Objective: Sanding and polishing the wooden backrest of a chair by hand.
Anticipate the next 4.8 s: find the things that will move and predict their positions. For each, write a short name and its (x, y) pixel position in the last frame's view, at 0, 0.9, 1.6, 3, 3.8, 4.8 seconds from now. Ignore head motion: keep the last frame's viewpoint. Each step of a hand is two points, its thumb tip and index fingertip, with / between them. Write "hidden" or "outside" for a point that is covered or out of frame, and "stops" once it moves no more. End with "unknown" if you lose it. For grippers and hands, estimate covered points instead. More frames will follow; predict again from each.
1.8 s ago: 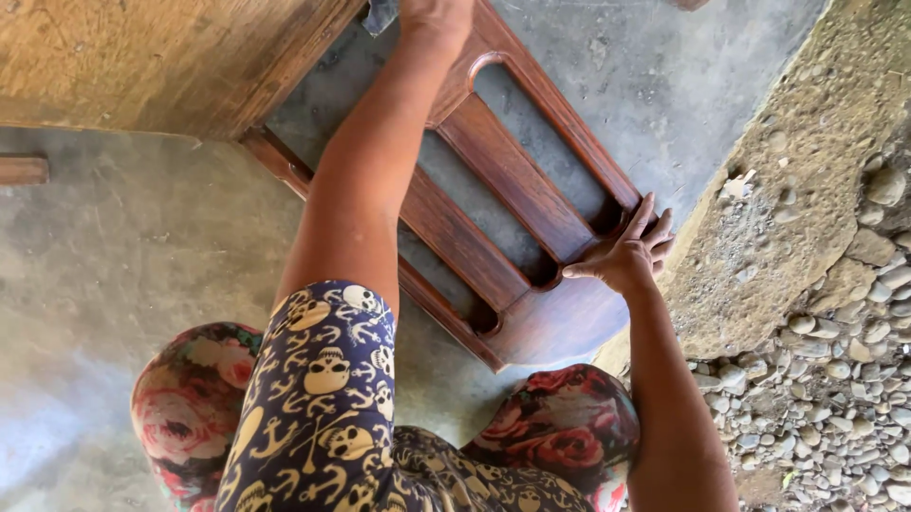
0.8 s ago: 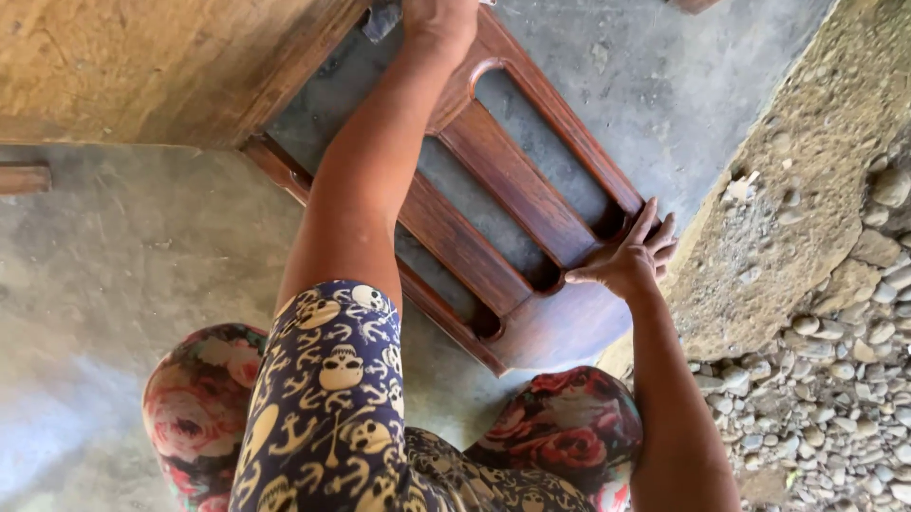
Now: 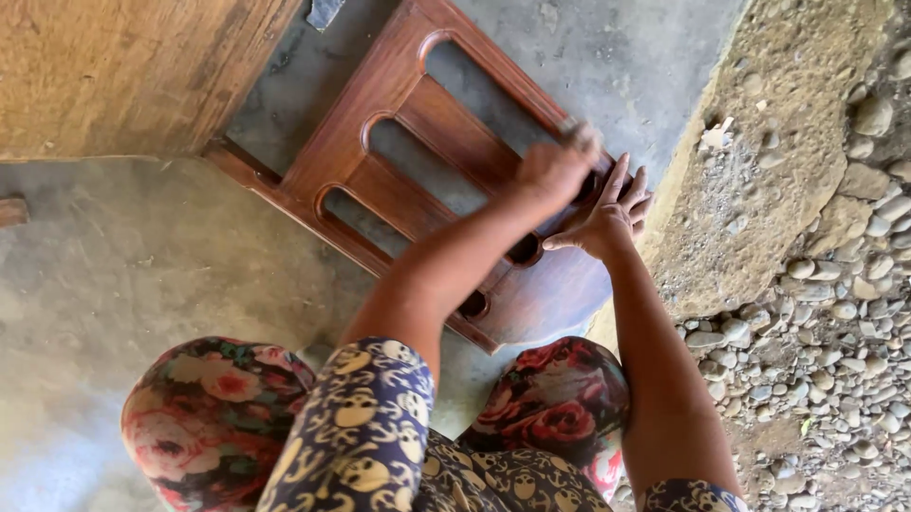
grey sandpaper piece: (581, 137) (541, 98) (649, 186) hidden hidden hidden
left hand: (579, 150)/(584, 140) (531, 132)/(547, 104) (656, 194)/(628, 219) unknown
right hand: (545, 247)/(630, 155) (560, 242)/(651, 217) (563, 247)/(658, 210) (570, 243)/(656, 195) (560, 237)/(651, 151) (560, 232)/(654, 149)

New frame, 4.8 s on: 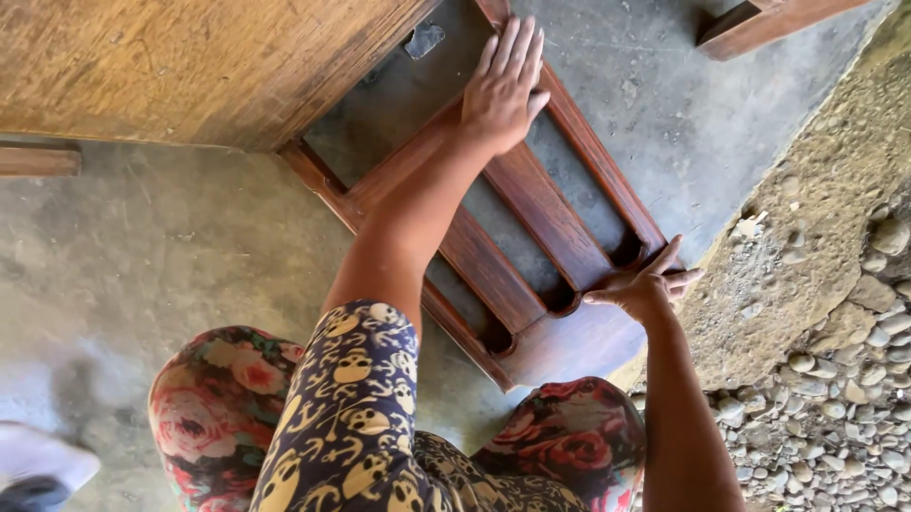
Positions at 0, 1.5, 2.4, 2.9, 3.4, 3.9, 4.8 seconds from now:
grey sandpaper piece: hidden (442, 181) (456, 162) (489, 118) (471, 149) (526, 84) (416, 157)
left hand: (549, 94)/(535, 35) (455, 145)/(470, 139) (439, 166)/(441, 154) (475, 115)/(490, 101) (460, 169)/(481, 147) (502, 114)/(534, 91) (487, 175)/(448, 136)
right hand: (585, 304)/(686, 246) (588, 313)/(686, 251) (590, 314)/(687, 252) (596, 316)/(693, 253) (595, 316)/(695, 254) (596, 319)/(697, 257) (623, 297)/(729, 235)

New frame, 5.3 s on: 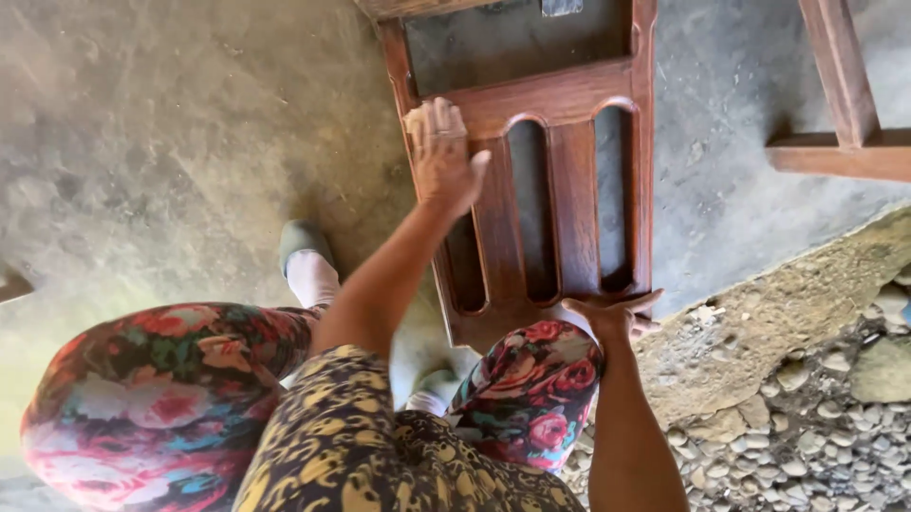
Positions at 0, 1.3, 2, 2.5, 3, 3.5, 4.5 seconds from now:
grey sandpaper piece: (419, 119) (407, 56) (431, 51) (442, 64) (443, 38) (445, 71) (460, 93)
ragged yellow-backed sandpaper piece: hidden hidden hidden (417, 60) (414, 37) (419, 68) (433, 83)
left hand: (485, 149)/(450, 100) (467, 95)/(439, 43) (430, 74)/(428, 38) (430, 92)/(438, 46) (440, 63)/(437, 32) (442, 90)/(437, 60) (447, 104)/(451, 66)
right hand: (566, 302)/(663, 291) (589, 307)/(694, 300) (596, 313)/(703, 307) (593, 313)/(699, 303) (601, 315)/(702, 309) (603, 310)/(707, 301) (614, 311)/(707, 305)

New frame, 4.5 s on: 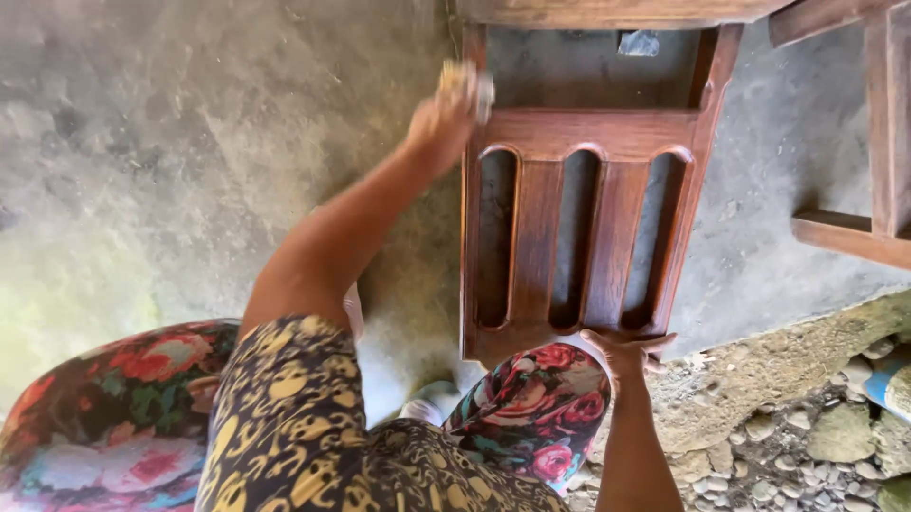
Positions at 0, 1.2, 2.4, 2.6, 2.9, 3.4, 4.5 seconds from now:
grey sandpaper piece: (478, 91) (475, 67) (491, 80) (493, 30) (489, 44) (484, 61) (488, 113)
left hand: (463, 100)/(475, 62) (461, 103)/(476, 79) (509, 107)/(481, 56) (521, 76)/(481, 32) (506, 73)/(480, 26) (492, 84)/(477, 34) (506, 130)/(477, 85)
right hand: (588, 326)/(671, 331) (582, 325)/(677, 328) (589, 326)/(683, 337) (600, 322)/(670, 337) (590, 331)/(680, 340) (585, 330)/(679, 336) (591, 326)/(648, 334)

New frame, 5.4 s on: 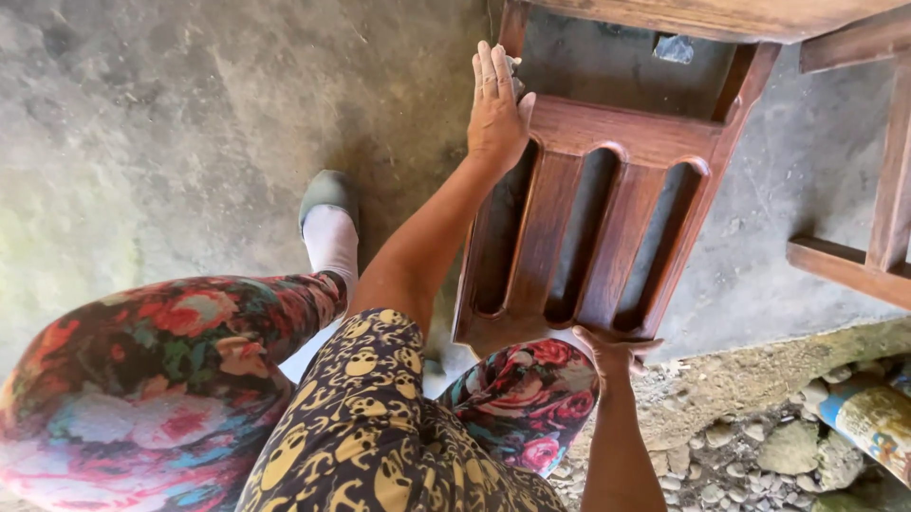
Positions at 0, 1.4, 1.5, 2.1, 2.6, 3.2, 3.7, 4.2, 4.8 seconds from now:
grey sandpaper piece: (512, 77) (469, 119) (470, 116) (512, 79) (519, 71) (510, 71) (505, 77) (508, 65) hidden
left hand: (534, 105)/(498, 61) (463, 142)/(469, 96) (460, 126)/(474, 107) (489, 90)/(499, 79) (496, 80)/(521, 51) (482, 86)/(504, 60) (479, 92)/(505, 71) (471, 78)/(508, 56) (471, 83)/(493, 59)
right hand: (578, 332)/(663, 348) (582, 321)/(670, 333) stops

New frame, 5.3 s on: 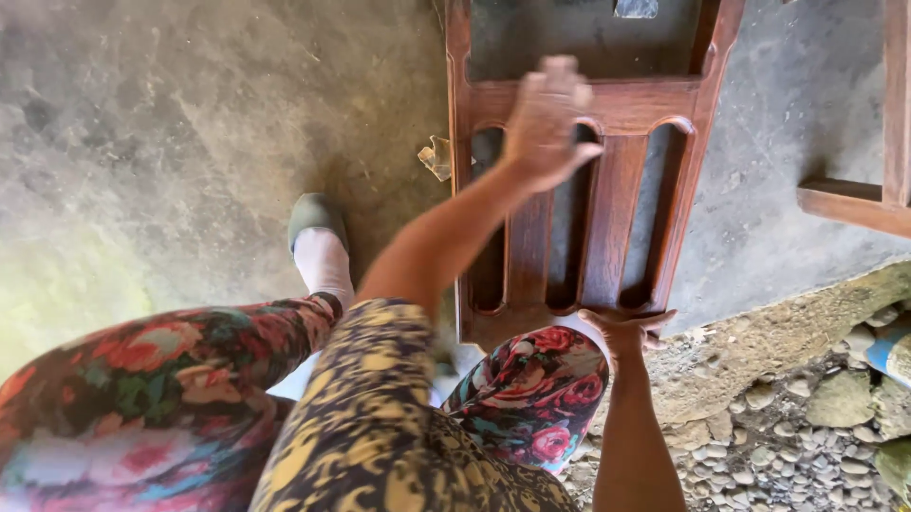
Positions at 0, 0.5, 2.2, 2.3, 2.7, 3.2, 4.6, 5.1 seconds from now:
grey sandpaper piece: hidden hidden (432, 182) (423, 148) (452, 149) (437, 87) (501, 43) (503, 42)
ragged yellow-backed sandpaper piece: (437, 156) (437, 156) (427, 202) (430, 169) (479, 146) (510, 162) (693, 76) hidden
left hand: (605, 140)/(579, 95) (574, 131)/(558, 72) (427, 186)/(419, 182) (415, 149)/(411, 148) (446, 151)/(442, 154) (431, 69)/(427, 84) (491, 21)/(477, 18) (495, 19)/(481, 19)
right hand: (581, 316)/(676, 317) (579, 315)/(674, 315) (475, 200)/(485, 187) (483, 199)/(492, 189) (509, 183)/(481, 153) (524, 165)/(523, 171) (657, 112)/(675, 85) (622, 93)/(672, 66)

